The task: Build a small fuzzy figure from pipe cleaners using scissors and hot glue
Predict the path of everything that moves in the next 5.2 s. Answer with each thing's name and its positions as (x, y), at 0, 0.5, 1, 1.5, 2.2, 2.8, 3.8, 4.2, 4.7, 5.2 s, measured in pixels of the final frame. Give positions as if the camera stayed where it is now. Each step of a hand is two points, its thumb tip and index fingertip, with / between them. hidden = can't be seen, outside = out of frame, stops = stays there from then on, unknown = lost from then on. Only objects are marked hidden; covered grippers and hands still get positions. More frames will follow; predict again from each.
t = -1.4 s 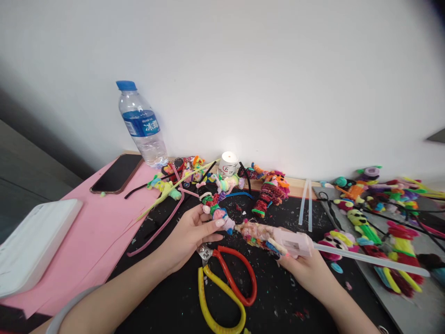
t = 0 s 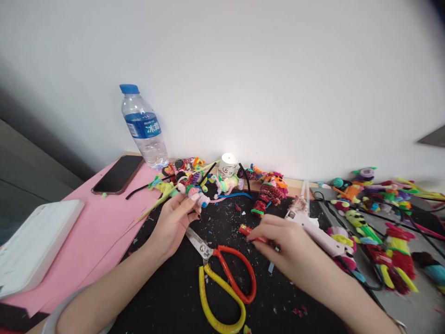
small multicolored pipe cleaner figure: (195, 194) (189, 190) (192, 192) (206, 203) (208, 205) (210, 206) (223, 219) stops
left hand: (198, 196)/(199, 195) (192, 191)/(192, 192) (194, 194)/(194, 193) (212, 207)/(208, 206) (214, 208)/(209, 208) (214, 210)/(211, 209) (231, 232)/(225, 226) (232, 232)/(229, 224) stops
right hand: (260, 237)/(251, 244) (223, 205)/(221, 207) (225, 206)/(221, 208) (253, 237)/(242, 240) (260, 239)/(249, 236) (252, 236)/(246, 237) (255, 243)/(248, 245) (252, 244)/(245, 245) (254, 241)/(247, 240) (251, 245)/(241, 243)

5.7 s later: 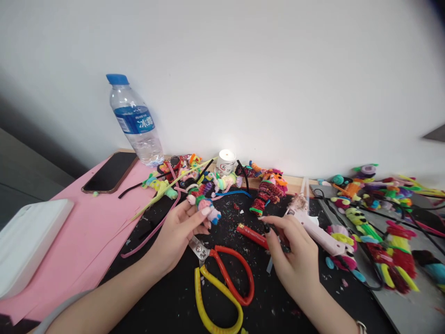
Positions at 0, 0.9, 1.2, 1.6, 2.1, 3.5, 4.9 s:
small multicolored pipe cleaner figure: (206, 207) (191, 196) (188, 192) (190, 192) (215, 214) (220, 221) (220, 219)
left hand: (209, 209)/(206, 210) (194, 197)/(195, 199) (191, 195)/(191, 197) (194, 196)/(193, 198) (221, 223)/(218, 221) (229, 232)/(226, 224) (227, 228)/(224, 224)
right hand: (270, 229)/(262, 224) (223, 234)/(218, 237) (211, 228)/(211, 232) (214, 225)/(211, 230) (257, 229)/(251, 231) (247, 242)/(242, 244) (249, 241)/(242, 240)

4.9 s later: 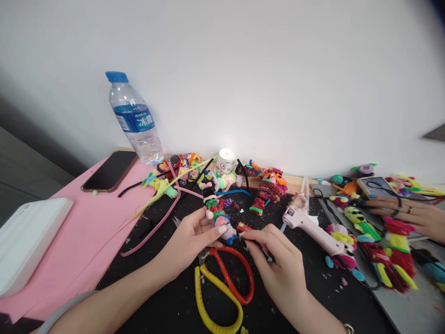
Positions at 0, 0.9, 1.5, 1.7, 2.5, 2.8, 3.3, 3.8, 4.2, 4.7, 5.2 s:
small multicolored pipe cleaner figure: (220, 218) (220, 218) (222, 219) (222, 219) (222, 221) (219, 217) (213, 213) (208, 210) (211, 213) (220, 225) (222, 220)
left hand: (227, 226)/(225, 223) (226, 226)/(223, 223) (231, 228)/(226, 223) (231, 230)/(226, 223) (229, 229)/(224, 227) (227, 223)/(222, 220) (222, 218)/(216, 216) (214, 215)/(211, 212) (216, 221)/(214, 214) (222, 230)/(223, 218) (224, 231)/(224, 224)
right hand: (250, 240)/(243, 239) (251, 240)/(242, 236) (246, 242)/(239, 242) (246, 242)/(238, 242) (245, 243)/(236, 245) (248, 239)/(239, 236) (260, 242)/(249, 243) (256, 235)/(249, 231) (264, 239)/(258, 244) (264, 239)/(261, 250) (262, 231)/(252, 232)

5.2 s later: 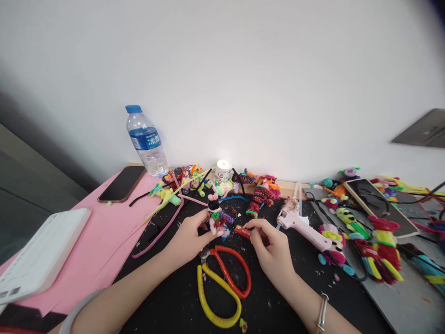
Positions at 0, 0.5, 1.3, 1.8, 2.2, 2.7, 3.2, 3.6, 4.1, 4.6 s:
blue pipe cleaner: (233, 198) (233, 198) (233, 198) (233, 198) (233, 198) (233, 198) (233, 198) (233, 198) (231, 192) (253, 215)
left hand: (222, 231)/(221, 225) (224, 226)/(222, 221) (228, 237)/(238, 242) (227, 236)/(236, 240) (227, 236)/(235, 236) (214, 219)/(219, 219) (205, 202)/(196, 218) (215, 199)/(220, 197) (215, 194)/(218, 195) (225, 220)/(234, 222)
right hand: (254, 229)/(246, 230) (252, 232)/(245, 231) (240, 239)/(242, 252) (239, 237)/(241, 252) (239, 237)/(242, 252) (243, 236)/(243, 250) (248, 232)/(247, 245) (249, 231)/(248, 245) (248, 231)/(249, 245) (247, 231)/(247, 221)

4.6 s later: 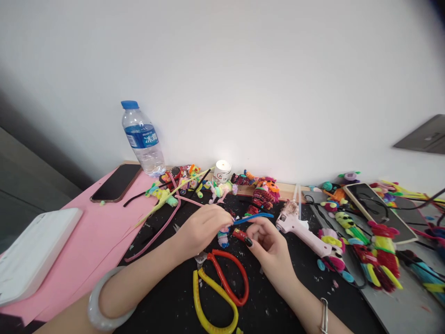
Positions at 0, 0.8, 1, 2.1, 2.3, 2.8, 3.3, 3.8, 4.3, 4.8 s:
small multicolored pipe cleaner figure: (223, 236) (223, 236) (224, 227) (227, 217) (225, 215) (226, 215) (223, 213) (227, 216) (230, 223) (231, 225)
blue pipe cleaner: (252, 218) (266, 225) (265, 226) (265, 227) (264, 226) (262, 228) (266, 228) (258, 231) (260, 230) (262, 232)
left hand: (223, 224)/(233, 226) (220, 218)/(211, 221) (225, 230)/(217, 210) (229, 218)/(230, 219) (229, 218)/(226, 213) (231, 222)/(222, 211) (224, 217)/(221, 215) (228, 223)/(224, 223) (231, 231)/(226, 230) (233, 233)/(229, 232)
right hand: (246, 236)/(246, 225) (256, 225)/(254, 224) (256, 226)/(254, 225) (254, 228)/(253, 228) (255, 228)/(254, 228) (253, 231)/(249, 227) (255, 229)/(250, 223) (247, 235)/(243, 233) (249, 231)/(250, 234) (245, 234)/(246, 239)

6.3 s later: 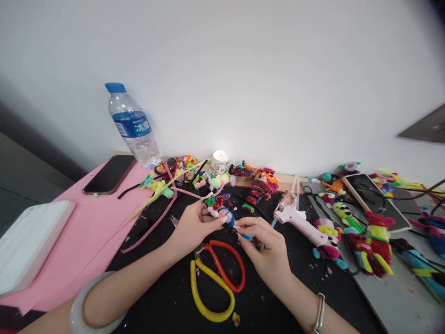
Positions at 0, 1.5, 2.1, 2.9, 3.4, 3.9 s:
small multicolored pipe cleaner figure: (220, 210) (220, 209) (221, 209) (222, 211) (221, 209) (213, 199)
blue pipe cleaner: (245, 237) (251, 226) (255, 223) (255, 228) (259, 220) (237, 228)
left hand: (229, 218)/(222, 212) (231, 219)/(220, 214) (229, 219)/(222, 211) (227, 218)/(223, 214) (226, 216)/(223, 213) (218, 203)/(215, 203)
right hand: (241, 233)/(238, 240) (245, 226)/(242, 231) (246, 223)/(247, 226) (247, 229)/(242, 223) (250, 224)/(247, 219) (248, 237)/(228, 225)

